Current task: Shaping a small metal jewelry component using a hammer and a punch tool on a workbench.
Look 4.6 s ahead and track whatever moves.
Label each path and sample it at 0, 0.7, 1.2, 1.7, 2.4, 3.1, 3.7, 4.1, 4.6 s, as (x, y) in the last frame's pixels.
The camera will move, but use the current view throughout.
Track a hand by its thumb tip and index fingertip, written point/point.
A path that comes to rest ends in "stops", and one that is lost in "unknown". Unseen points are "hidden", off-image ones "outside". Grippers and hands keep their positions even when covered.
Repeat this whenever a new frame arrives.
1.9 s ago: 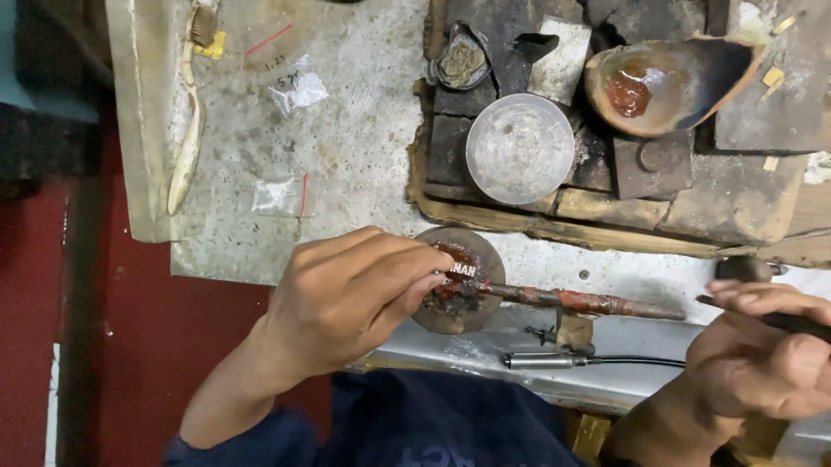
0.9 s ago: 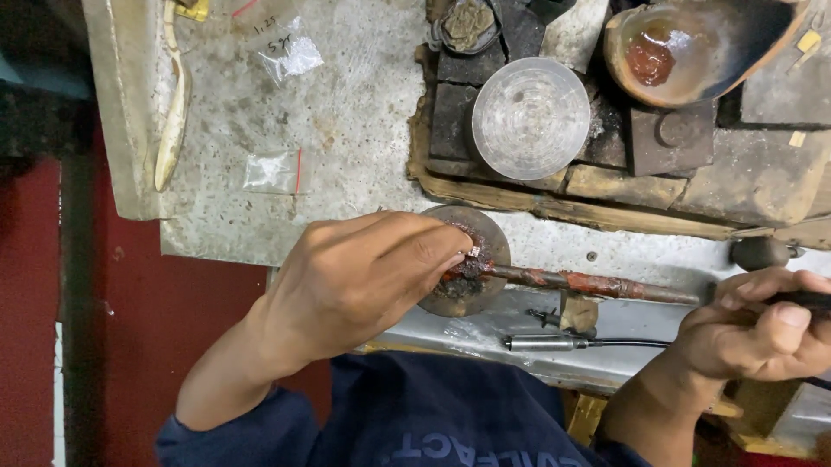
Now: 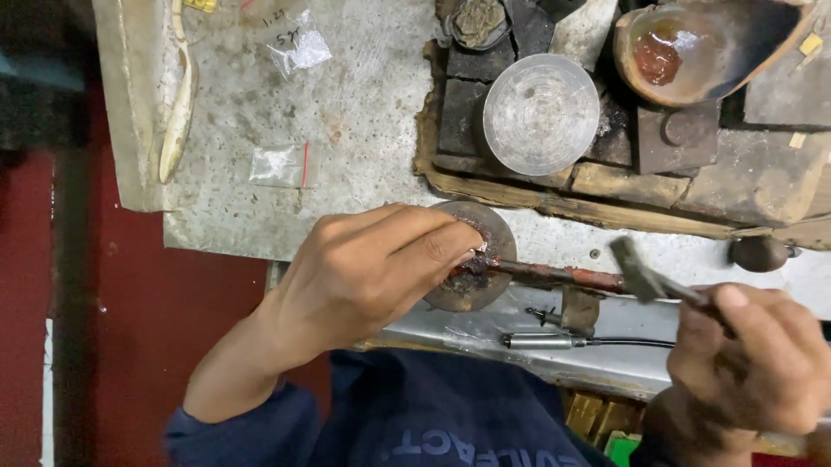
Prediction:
small steel hammer with black handle: (701, 302) (592, 292) (601, 284) (765, 228) (741, 232) stops
short dark steel punch: hidden hidden hidden (452, 232) outside (521, 100) (528, 93) stops
left hand: (462, 243)/(473, 239) (463, 239)/(467, 235) (467, 244)/(471, 240) (453, 242)/(469, 231) outside (520, 103)/(537, 90) (524, 97)/(542, 79) stops
right hand: (702, 304)/(724, 285) (640, 339)/(607, 298) (644, 287)/(626, 289) (758, 244)/(789, 242) (742, 241)/(767, 243) (742, 242)/(763, 246) (739, 242)/(762, 243) stops

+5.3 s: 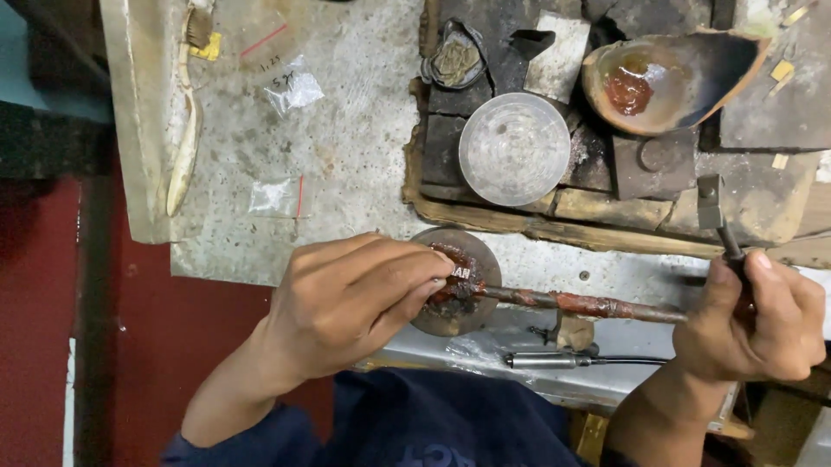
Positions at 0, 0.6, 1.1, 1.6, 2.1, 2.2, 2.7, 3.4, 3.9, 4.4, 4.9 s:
small steel hammer with black handle: (731, 246) (731, 245) (732, 244) (732, 246) (691, 323) (638, 325) (571, 309) (570, 309) (583, 306) (578, 318) (578, 313)
left hand: (437, 282)/(442, 265) (442, 279)/(447, 261) (445, 279)/(448, 262) (445, 276)/(448, 260) (442, 277)/(446, 267) (444, 277)/(447, 267) (438, 272)/(442, 270) (432, 263)/(441, 268) (439, 273)/(446, 265) stops
right hand: (730, 256)/(756, 256) (729, 260)/(756, 256) (729, 260)/(758, 254) (729, 260)/(755, 253) (696, 368)/(724, 332) (651, 377)/(670, 323) (608, 311)/(588, 316) (604, 305)/(586, 313) (613, 306)/(596, 311) (617, 346)/(596, 323) (620, 333)/(594, 319)

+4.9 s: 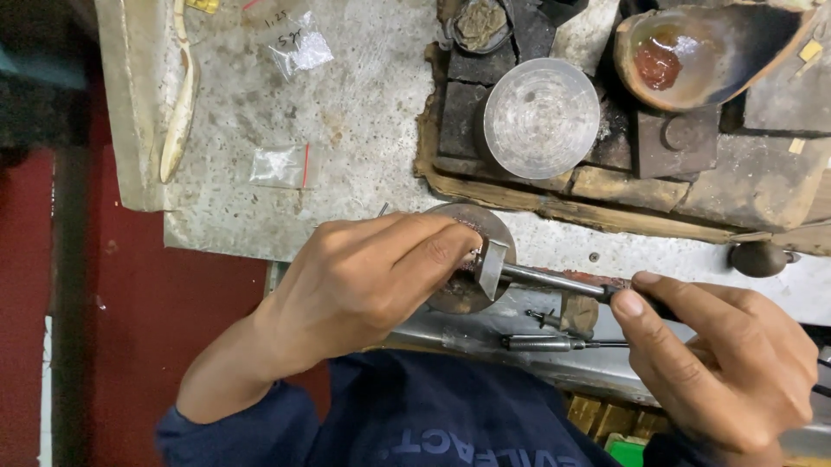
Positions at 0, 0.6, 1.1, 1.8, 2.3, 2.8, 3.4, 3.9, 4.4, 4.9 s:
small steel hammer with black handle: (597, 291) (592, 290) (717, 310) (742, 310) (741, 315) (741, 316) (735, 298) (733, 303) (746, 279) (751, 279)
slim steel punch: (383, 209) (383, 209) (383, 209) (383, 209) (356, 215) (364, 255) (257, 253) (322, 244) (439, 198) (440, 193)
left hand: (464, 243)/(467, 236) (456, 241)/(465, 230) (452, 251)/(461, 240) (319, 195)/(320, 172) (357, 236)/(348, 237) (362, 275)/(362, 279) (269, 252)/(287, 242) (350, 245)/(357, 231) (443, 210)/(459, 213) (447, 209)/(460, 212)
right hand: (640, 311)/(615, 296) (632, 308)/(613, 294) (694, 270)/(699, 264) (707, 277)/(711, 268) (716, 272)/(708, 265) (709, 274)/(706, 266) (738, 274)/(697, 292) (717, 257)/(702, 264) (717, 244)/(710, 280) (722, 245)/(705, 269)

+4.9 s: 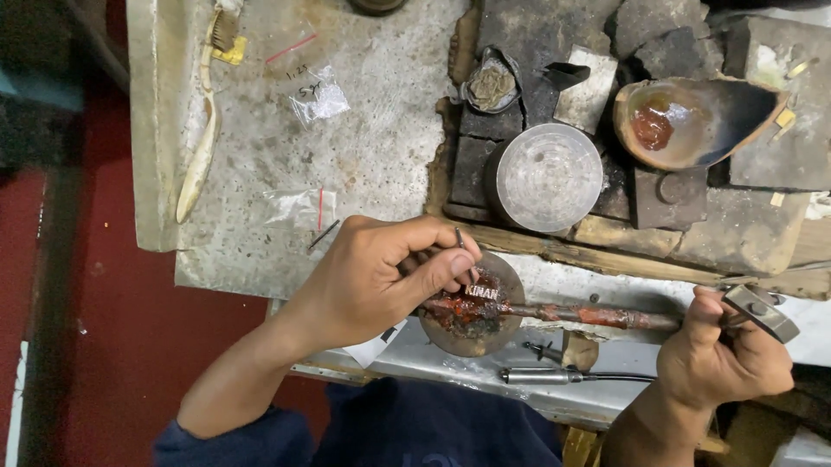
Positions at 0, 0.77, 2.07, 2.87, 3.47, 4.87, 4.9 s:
small steel hammer with black handle: (743, 319) (724, 288) (617, 274) (613, 310) (712, 326) (648, 289) (649, 286)
slim steel punch: (464, 252) (460, 246) (459, 252) (485, 242) (502, 235) (519, 249) (520, 249)
left hand: (465, 261)/(475, 261) (469, 259)/(470, 262) (475, 284)/(457, 284) (478, 301)/(462, 288) (495, 260)/(472, 277) (505, 263)/(440, 269) (505, 263)/(438, 268)
right hand: (714, 286)/(699, 308) (748, 309)/(742, 259) (666, 309)/(647, 235) (648, 329)/(640, 276) (723, 344)/(729, 305) (667, 305)/(678, 279) (665, 303)/(677, 276)

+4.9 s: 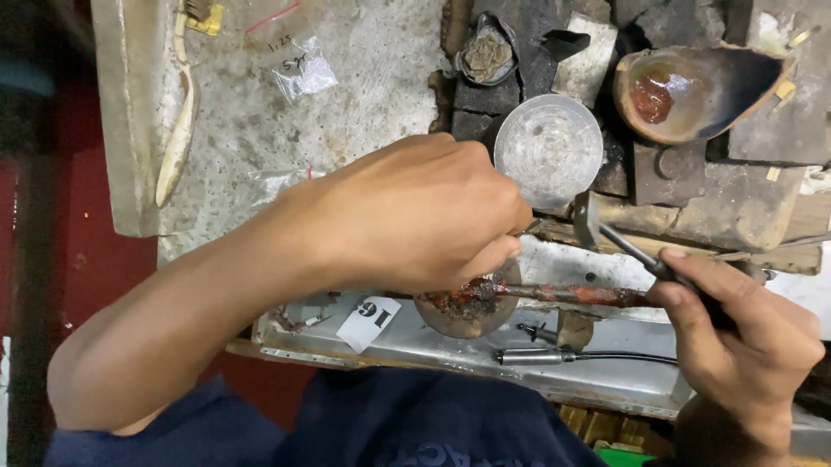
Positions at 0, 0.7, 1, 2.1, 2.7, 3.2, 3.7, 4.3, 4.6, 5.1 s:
small steel hammer with black handle: (652, 265) (652, 282) (650, 298) hidden (695, 344) outside (532, 251) (581, 329) (569, 328) (606, 298)
wax-coated mandrel with name jewelry on round base: (488, 291) (488, 291) (488, 291) (488, 291) (488, 298) (458, 311) (456, 315) (461, 299) (458, 296) (461, 292)
slim steel punch: (527, 228) (539, 237) (530, 262) (453, 266) (390, 393) (321, 292) (325, 300) (330, 310) (333, 315) (408, 305)
left hand: (510, 244)/(442, 250) (508, 244)/(460, 264) (453, 233)/(441, 286) (462, 276)/(465, 267) (412, 385)/(417, 363) (328, 314)/(356, 310) outside (241, 282)/(240, 257) (347, 295)/(340, 275) (362, 318)/(363, 293)
right hand: (668, 282)/(680, 254) (647, 297)/(665, 272) (666, 309)/(676, 280) unknown

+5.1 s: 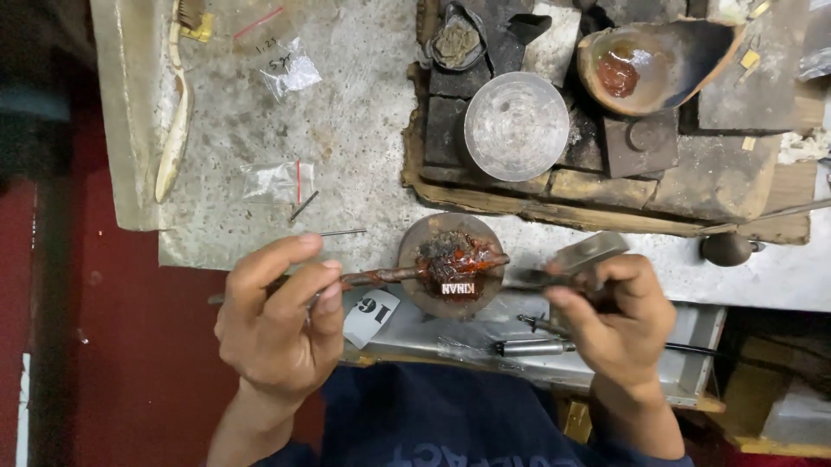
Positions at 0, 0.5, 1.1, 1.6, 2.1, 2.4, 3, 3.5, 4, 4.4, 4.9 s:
small steel hammer with black handle: (584, 275) (701, 245) (719, 230) (706, 217) (670, 228) (668, 229) (667, 236) (664, 234) stops
slim steel punch: (378, 278) (452, 264) hidden hidden hidden (297, 243) (298, 321) (298, 381) (420, 284) (420, 267) (399, 286)
thin needle-like steel punch: (340, 232) (340, 232) (340, 232) (340, 232) (340, 232) (340, 232) (304, 249) (364, 241) (451, 229) (464, 222) (442, 237)
left hand: (333, 290)/(336, 269) (455, 268)/(465, 259) outside/(454, 445) (328, 260)/(320, 225) (274, 243)/(326, 230) (313, 219)/(334, 216) (301, 268)/(294, 249) (319, 338)/(312, 334) (456, 245)/(463, 232) (463, 234)/(475, 226) (439, 249)/(448, 247)
right hand: (551, 293)/(589, 279) (674, 262)/(698, 262) (690, 251)/(699, 254) (679, 242)/(698, 242) (655, 246)/(678, 246) (651, 245)/(676, 243) (651, 250)/(675, 248) stops

